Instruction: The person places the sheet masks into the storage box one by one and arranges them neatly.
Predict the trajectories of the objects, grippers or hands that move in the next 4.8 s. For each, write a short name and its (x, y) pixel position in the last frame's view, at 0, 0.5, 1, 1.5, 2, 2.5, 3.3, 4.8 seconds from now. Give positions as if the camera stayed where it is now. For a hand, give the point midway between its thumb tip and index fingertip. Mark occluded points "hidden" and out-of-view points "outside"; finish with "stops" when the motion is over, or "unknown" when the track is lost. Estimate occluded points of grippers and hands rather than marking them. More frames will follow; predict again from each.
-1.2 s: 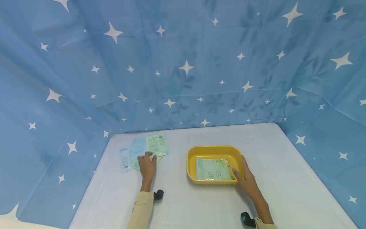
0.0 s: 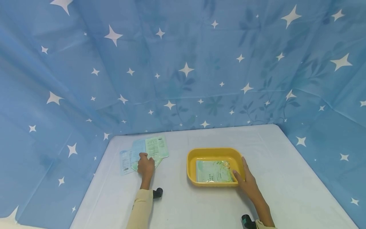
pale green sheet mask packet with printed text: (157, 148) (156, 149) (155, 150) (155, 151) (155, 152) (155, 152) (154, 151) (191, 153)
left hand: (151, 157) (152, 158) (151, 160) (155, 157) (153, 158) (153, 158) (154, 156) (179, 150)

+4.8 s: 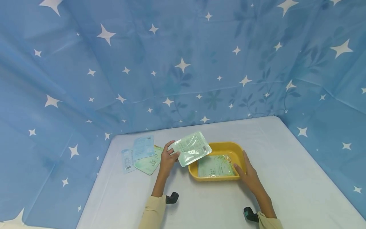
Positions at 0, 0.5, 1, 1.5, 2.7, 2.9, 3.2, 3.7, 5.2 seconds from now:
pale green sheet mask packet with printed text: (191, 149) (202, 152) (206, 158) (207, 159) (212, 163) (212, 163) (214, 164) stops
left hand: (179, 147) (190, 147) (196, 149) (199, 150) (203, 155) (203, 156) (205, 157) (206, 160) (196, 152)

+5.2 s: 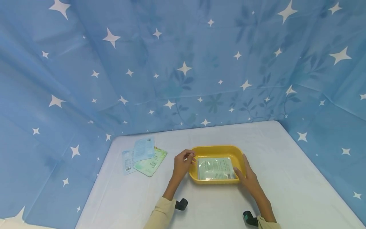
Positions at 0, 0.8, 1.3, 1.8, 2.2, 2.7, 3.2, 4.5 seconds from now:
left hand: (197, 154) (170, 161) (158, 160) (146, 161) (144, 160) (142, 159) (143, 160) (140, 158)

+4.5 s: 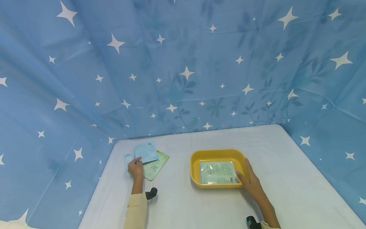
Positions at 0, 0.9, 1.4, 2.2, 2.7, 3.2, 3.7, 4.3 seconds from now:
light blue sheet mask packet: (146, 153) (146, 156) (148, 155) (174, 151) (192, 156) (202, 157) (208, 161) (211, 163)
left hand: (142, 161) (144, 161) (143, 157) (167, 150) (183, 150) (193, 149) (201, 152) (206, 154)

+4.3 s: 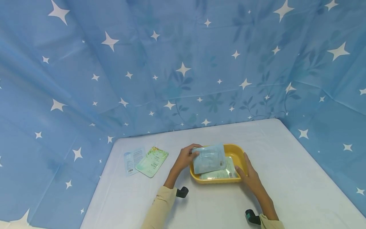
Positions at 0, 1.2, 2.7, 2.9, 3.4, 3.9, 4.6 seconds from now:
light blue sheet mask packet: (209, 159) (217, 166) stops
left hand: (204, 150) (209, 158) (208, 158) (203, 156) (177, 154) (153, 162) (148, 162)

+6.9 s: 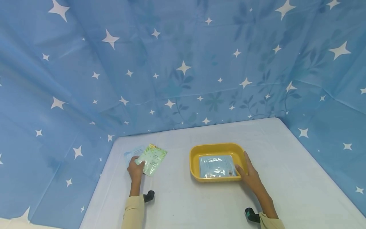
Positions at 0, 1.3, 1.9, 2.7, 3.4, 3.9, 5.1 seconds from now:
green sheet mask packet with floral print: (151, 160) (168, 152) (188, 148) (207, 153) (217, 163) (217, 165) (217, 167)
left hand: (143, 160) (160, 149) (180, 144) (201, 145) (212, 154) (212, 157) (206, 160)

